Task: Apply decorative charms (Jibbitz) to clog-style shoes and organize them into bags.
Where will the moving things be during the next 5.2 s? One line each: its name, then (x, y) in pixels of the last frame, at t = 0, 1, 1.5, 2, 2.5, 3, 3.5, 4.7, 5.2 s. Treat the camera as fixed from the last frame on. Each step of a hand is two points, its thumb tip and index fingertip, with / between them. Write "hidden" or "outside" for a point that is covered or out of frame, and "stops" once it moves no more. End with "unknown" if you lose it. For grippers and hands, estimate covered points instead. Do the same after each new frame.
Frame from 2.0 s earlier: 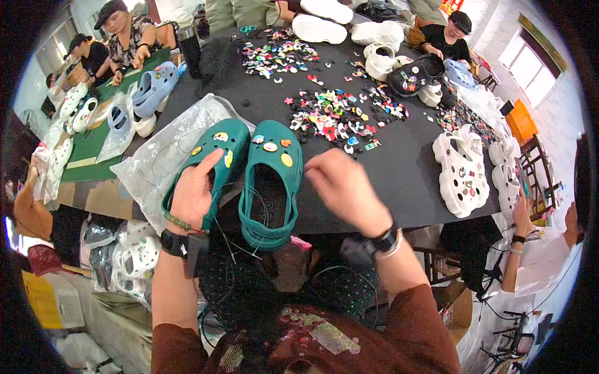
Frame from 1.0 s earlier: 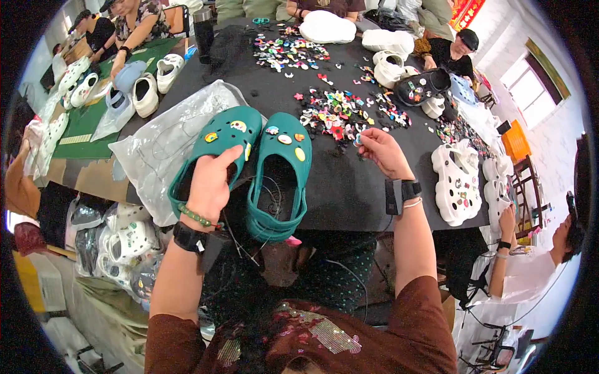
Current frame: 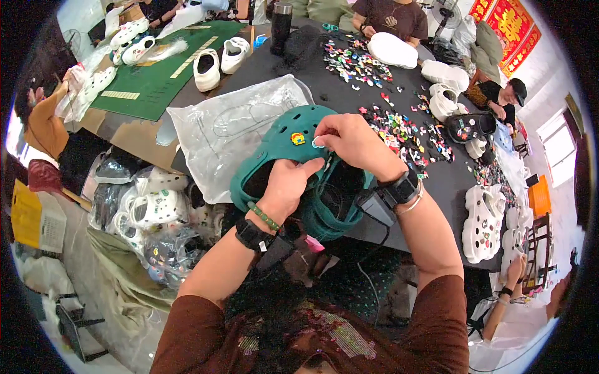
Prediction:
teal clog with yellow charms: (281, 151) (279, 155) (281, 150) (277, 152) (275, 148) (284, 147) (267, 151) stops
teal clog with round charms: (335, 196) (335, 196) (335, 196) (335, 196) (335, 196) (346, 180) (357, 193) (356, 209) (354, 209)
small white and blue charm: (318, 143) (316, 149) (321, 147) (317, 148) (291, 127) stops
left hand: (324, 160)/(321, 145) (320, 168)/(315, 154) (316, 158)/(311, 142) (316, 161)/(312, 147) (264, 122)/(268, 145) (280, 137)/(262, 142) (340, 156)/(353, 168) (347, 199)/(358, 195) (351, 204)/(357, 204)
right hand: (320, 140)/(322, 136) (318, 147)/(313, 106) (321, 147)/(315, 100) (321, 149)/(316, 101) (370, 134)/(370, 126) (347, 199)/(367, 183) (326, 228)/(339, 214) (393, 172)/(398, 165) (400, 168)/(403, 165)

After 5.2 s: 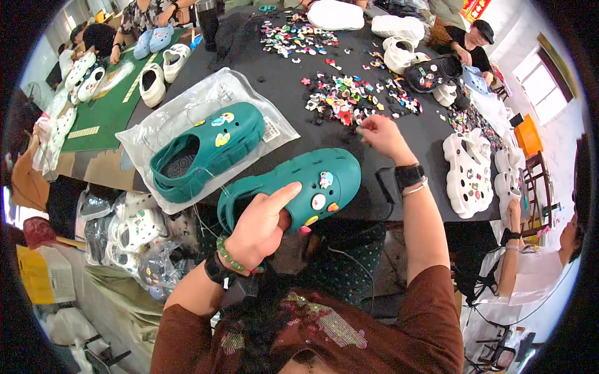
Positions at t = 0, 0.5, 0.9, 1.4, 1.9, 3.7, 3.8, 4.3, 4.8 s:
teal clog with yellow charms: (208, 151) (208, 151) (208, 151) (208, 151) (208, 151) (190, 135) (179, 129) (126, 98) (118, 82)
teal clog with round charms: (299, 190) (293, 194) (287, 206) (282, 209) (280, 209) (241, 167) (233, 157) (153, 66) (152, 54)
small teal and orange charm: (359, 131) (329, 144) (292, 192) (297, 201) hidden hidden hidden hidden hidden
left hand: (295, 185)/(307, 183) (278, 182)/(301, 178) (278, 183)/(306, 182) (287, 197)/(301, 198) (299, 207)/(310, 208) (202, 168)/(188, 163) (189, 162)/(175, 157) (132, 86)/(123, 94) (144, 68)/(135, 72)
right hand: (359, 133)/(362, 129) (335, 144)/(328, 134) (299, 185)/(293, 179) (302, 189)/(297, 184) (309, 209)/(282, 180) (309, 174)/(323, 139) (311, 172)/(323, 141) (310, 186)/(314, 167) (309, 194)/(308, 178)

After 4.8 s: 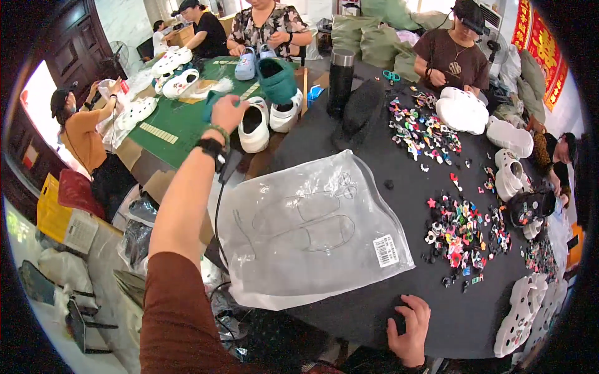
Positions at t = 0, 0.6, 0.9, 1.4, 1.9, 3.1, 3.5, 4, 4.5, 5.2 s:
teal clog with yellow charms: (215, 105) (221, 122) stops
empty translucent plastic bag: (309, 232) (315, 246) (315, 254) (172, 88) (164, 160) stops
white clog with strawberry charm: (517, 318) (517, 318) (517, 318) (517, 318) (517, 318) (510, 313) (510, 321) (368, 323) (334, 321) (346, 312)
white clog with blue and red charms: hidden hidden hidden hidden hidden (535, 296) (540, 298) (384, 230) (321, 231) (321, 231)
left hand: (251, 102)/(239, 100) (262, 294)/(276, 239) (258, 292)/(274, 280) (136, 116)/(134, 105) (242, 234)/(233, 208) (309, 262)/(309, 243) (316, 265)/(316, 246) (272, 287)/(265, 265) (302, 317)/(304, 306) (353, 285)/(364, 284)
right hand: (392, 323)/(399, 312) (390, 314)/(398, 305) (389, 313)/(397, 301) (388, 312)/(395, 302) (385, 313)/(394, 302) (517, 316)/(524, 305) (507, 333)/(526, 314) (399, 306)/(401, 291) (373, 317)/(365, 283) (374, 317)/(403, 284)

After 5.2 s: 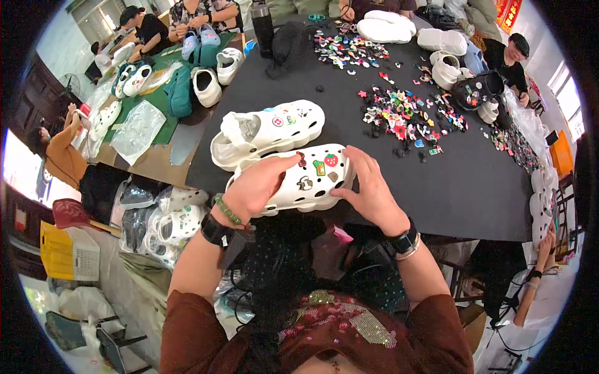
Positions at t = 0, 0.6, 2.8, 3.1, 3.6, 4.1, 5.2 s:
white clog with strawberry charm: (299, 180) (298, 182) (299, 176) (298, 175) (297, 175) (298, 174) (283, 168)
white clog with blue and red charms: (268, 132) (268, 132) (268, 132) (268, 132) (268, 132) (268, 132) (278, 121)
small brown charm: (333, 176) (333, 176) (334, 172) (334, 172) (330, 166) (350, 151) hidden
left hand: (295, 152)/(310, 156) (304, 169)/(314, 168) (305, 158)/(316, 157) (304, 157)/(318, 154) (304, 160)/(317, 158) (302, 161)/(314, 158) (269, 116)/(250, 112)
right hand: (336, 193)/(346, 151) (330, 196)/(347, 163) (332, 173)/(336, 169) (323, 180)/(337, 169) (324, 175)/(338, 168) (351, 148)/(351, 163) (311, 184)/(307, 145)

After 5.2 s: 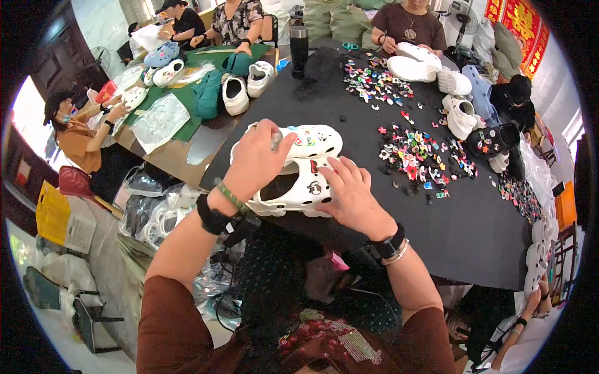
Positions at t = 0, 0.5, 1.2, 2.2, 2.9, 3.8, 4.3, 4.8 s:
white clog with strawberry charm: (298, 189) (300, 187) (313, 172) (304, 160) stops
white clog with blue and red charms: (299, 143) (301, 143) (320, 112) (358, 213) (354, 210) (358, 211) (354, 212) (341, 214)
small green charm: (310, 141) (310, 141) (310, 141) (380, 233) (378, 226) (419, 192) hidden hidden
left hand: (293, 138)/(275, 130) (299, 133)/(277, 142) (322, 138)/(304, 131) (364, 225)/(362, 216) (358, 224)/(357, 217) (363, 224)/(350, 219) (350, 229)/(342, 213) (308, 201)/(289, 165)
right hand: (320, 208)/(323, 171) (318, 209)/(322, 170) (311, 196)/(324, 151) (362, 246)/(378, 223) (369, 224)/(376, 218) (421, 185)/(424, 185) (429, 195)/(432, 194) (388, 214)/(398, 198)

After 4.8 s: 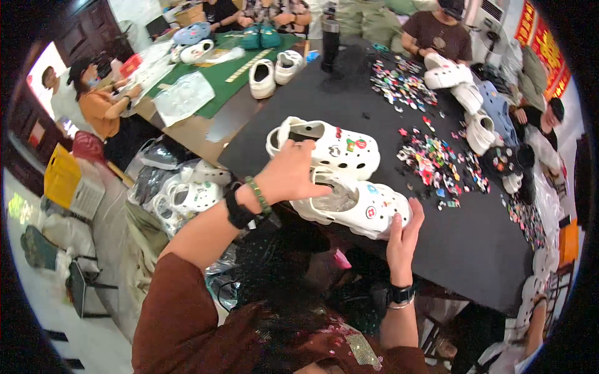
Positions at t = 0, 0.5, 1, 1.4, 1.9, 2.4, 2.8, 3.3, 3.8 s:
white clog with strawberry charm: (329, 150) (317, 140) (242, 63) (240, 51) (232, 80) stops
white clog with blue and red charms: (356, 206) (346, 191) (265, 61) (269, 44) (290, 53) stops
left hand: (325, 190)/(311, 151) (307, 170)/(312, 164) (234, 75)/(228, 77) (248, 51)/(238, 54) (272, 80)/(268, 80) (179, 119)/(178, 118) (192, 201)/(184, 194) (218, 211)/(204, 184) (201, 207)/(196, 180)
right hand: (400, 214)/(413, 200) (403, 211)/(408, 195) (379, 224)/(384, 217) (377, 219)/(381, 217) (377, 223)/(383, 217) (384, 215)/(389, 211) stops

